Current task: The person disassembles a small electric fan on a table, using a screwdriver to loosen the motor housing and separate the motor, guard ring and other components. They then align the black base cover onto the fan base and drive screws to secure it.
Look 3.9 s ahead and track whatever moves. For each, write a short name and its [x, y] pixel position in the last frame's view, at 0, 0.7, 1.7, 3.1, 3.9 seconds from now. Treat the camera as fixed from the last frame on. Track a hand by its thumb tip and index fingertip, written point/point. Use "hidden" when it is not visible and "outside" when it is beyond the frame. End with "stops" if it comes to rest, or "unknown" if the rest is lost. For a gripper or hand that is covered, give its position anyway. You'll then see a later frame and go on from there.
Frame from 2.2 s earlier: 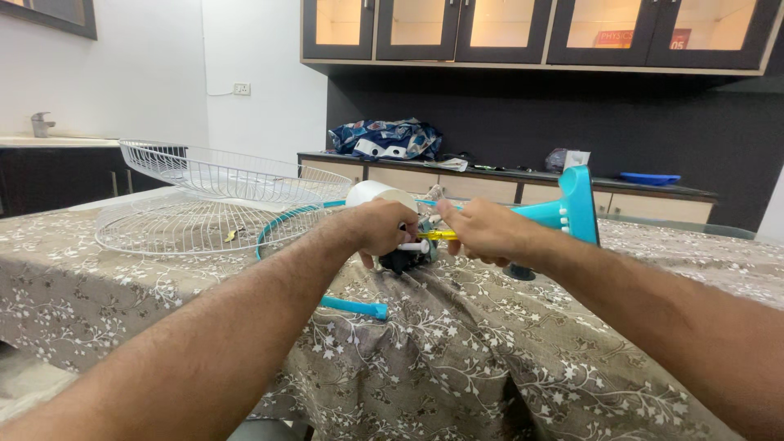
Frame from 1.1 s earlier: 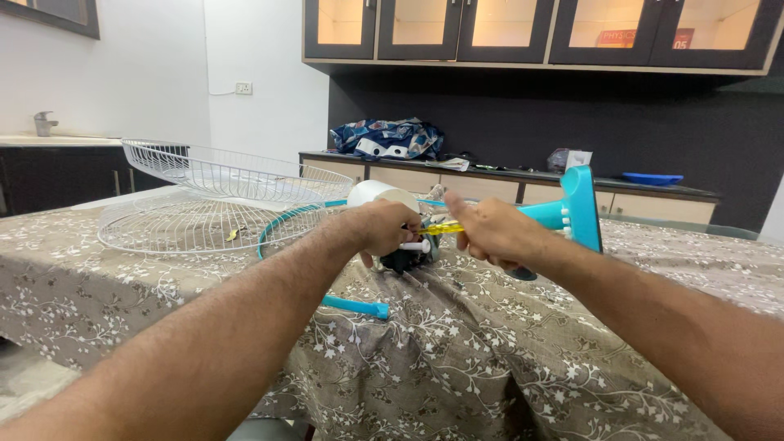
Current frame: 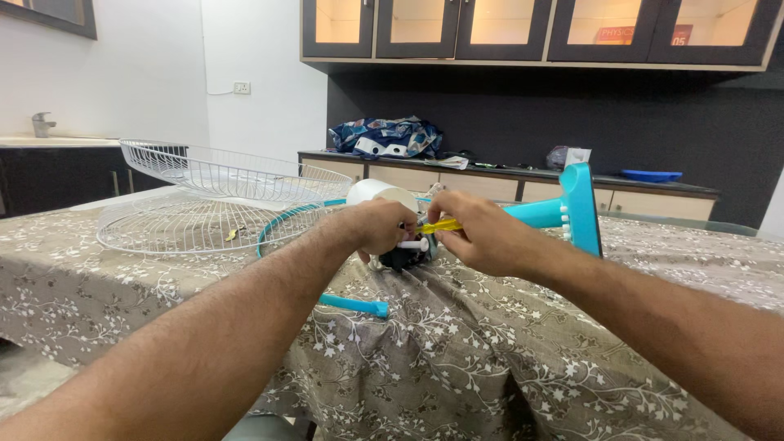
left hand: [404, 238]/[412, 237] [386, 252]/[405, 223] [393, 252]/[409, 223] [404, 237]/[411, 240] [397, 241]/[411, 244]
right hand: [432, 234]/[431, 221] [451, 228]/[447, 232] [457, 226]/[456, 244] [435, 234]/[456, 228] [419, 228]/[446, 223]

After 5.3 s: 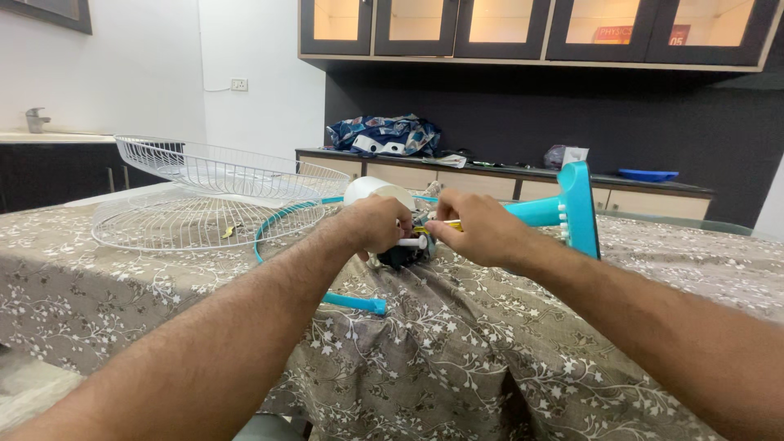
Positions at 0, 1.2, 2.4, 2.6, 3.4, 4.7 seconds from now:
yellow screwdriver: [443, 225] [440, 216] [428, 226] [427, 225] [438, 222] [434, 230]
right hand: [411, 222]/[434, 217] [419, 222]/[431, 212] [431, 214]/[443, 210] [431, 220]/[438, 210] [424, 227]/[428, 210] [439, 218]/[448, 238]

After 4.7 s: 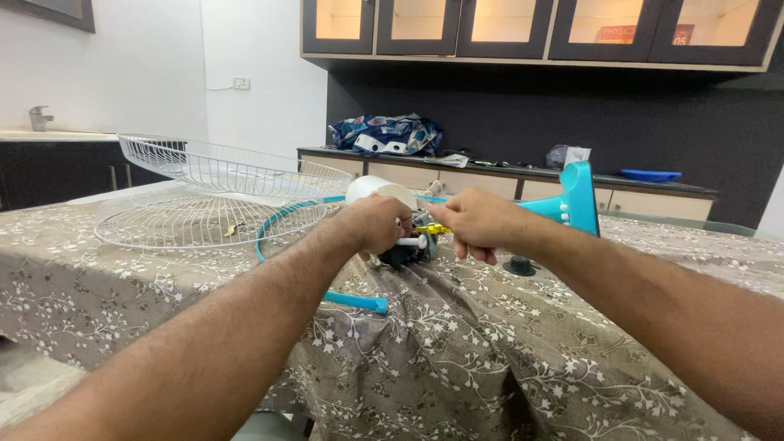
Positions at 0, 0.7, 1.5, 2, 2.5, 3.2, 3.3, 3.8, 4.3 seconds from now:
yellow screwdriver: [435, 229] [434, 227] [448, 176] [450, 184] [450, 186] [448, 235] [475, 244] [487, 233] [476, 235]
black and metal fan motor: [407, 246] [406, 246] [417, 240] [419, 237] [417, 240] [418, 242] [423, 241] [423, 243] [423, 235]
left hand: [402, 234]/[408, 238] [401, 236]/[408, 239] [396, 247]/[402, 221] [428, 255]/[410, 229] [431, 261]/[407, 230] [419, 260]/[410, 233] [421, 257]/[419, 224] [417, 252]/[412, 233] [436, 253]/[410, 231]
right hand: [440, 217]/[449, 237] [434, 213]/[441, 225] [448, 161]/[440, 176] [450, 178]/[452, 169] [449, 185]/[448, 175] [445, 244]/[442, 242] [463, 244]/[449, 239] [492, 243]/[484, 230] [450, 239]/[452, 246]

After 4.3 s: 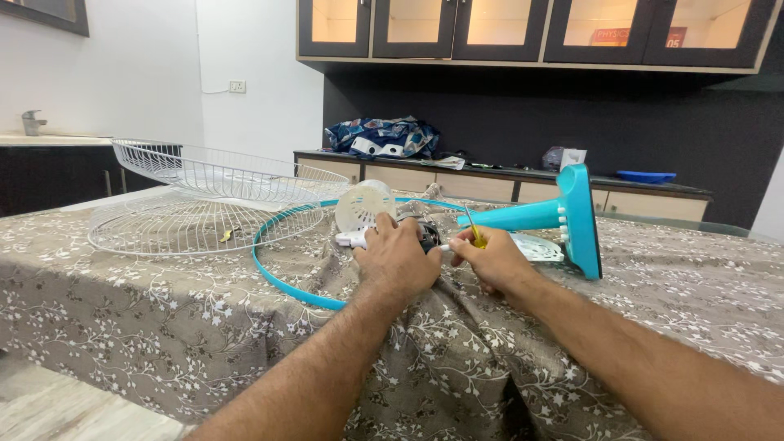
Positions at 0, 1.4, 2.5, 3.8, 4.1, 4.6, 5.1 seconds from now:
yellow screwdriver: [478, 238] [467, 227] [470, 228] [477, 257] [481, 260] [468, 251] [486, 252]
black and metal fan motor: [425, 238] [432, 241] [433, 240] [441, 236] stops
left hand: [439, 255]/[412, 234] [442, 263]/[427, 239] stops
right hand: [452, 241]/[455, 248] [444, 242]/[448, 249] [443, 244]/[449, 250] [484, 248]/[481, 270] [486, 252]/[485, 289] [475, 256]/[486, 277] [471, 261]/[486, 269]

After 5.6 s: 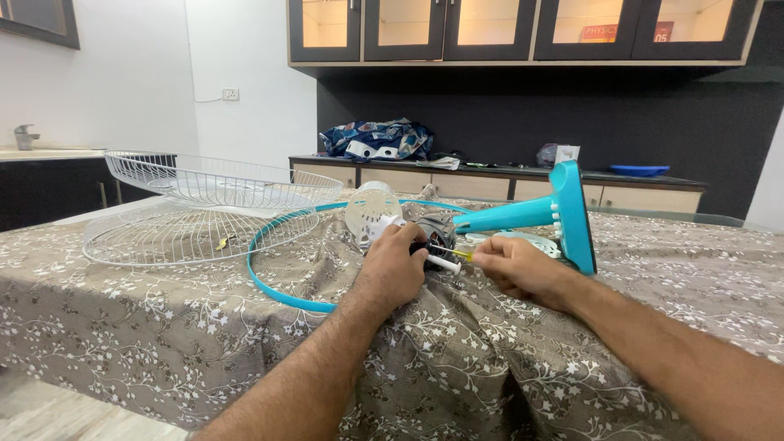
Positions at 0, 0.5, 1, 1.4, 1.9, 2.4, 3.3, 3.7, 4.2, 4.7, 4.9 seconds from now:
right hand: [476, 259]/[478, 268] [473, 254]/[478, 279] [467, 254]/[485, 287] [469, 255]/[478, 291] [477, 247]/[486, 277] [467, 258]/[482, 285] [466, 249]/[486, 277] [466, 240]/[489, 278] [466, 252]/[483, 291] [469, 252]/[475, 293] [466, 263]/[477, 263]

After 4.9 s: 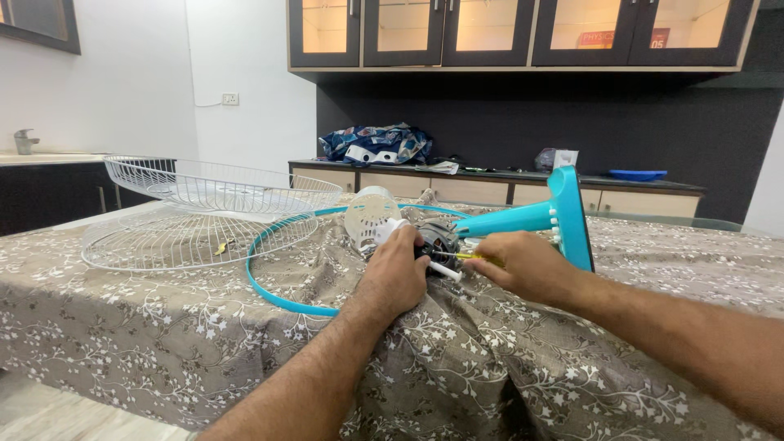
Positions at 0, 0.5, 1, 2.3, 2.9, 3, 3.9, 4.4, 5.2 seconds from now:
yellow screwdriver: [473, 256] [477, 255] [470, 250] [465, 248] [469, 248] [466, 251] [467, 250] [462, 248] [480, 237]
black and metal fan motor: [435, 245] [434, 247] [432, 244] [424, 250] [425, 250] [422, 250] [422, 252] [419, 251] [423, 244]
left hand: [426, 259]/[417, 244] [425, 260]/[416, 245] [423, 256]/[414, 241] [422, 256]/[421, 231] [421, 257]/[421, 231] [422, 257]/[422, 230] [421, 258]/[419, 232] [418, 258]/[419, 231] [418, 264]/[399, 232]
right hand: [466, 266]/[476, 265] [468, 266]/[482, 268] [465, 260]/[478, 263] [464, 261]/[480, 263] [462, 258]/[478, 262] [467, 239]/[473, 276] [456, 262]/[471, 259] [453, 259]/[469, 254] [468, 243]/[479, 257]

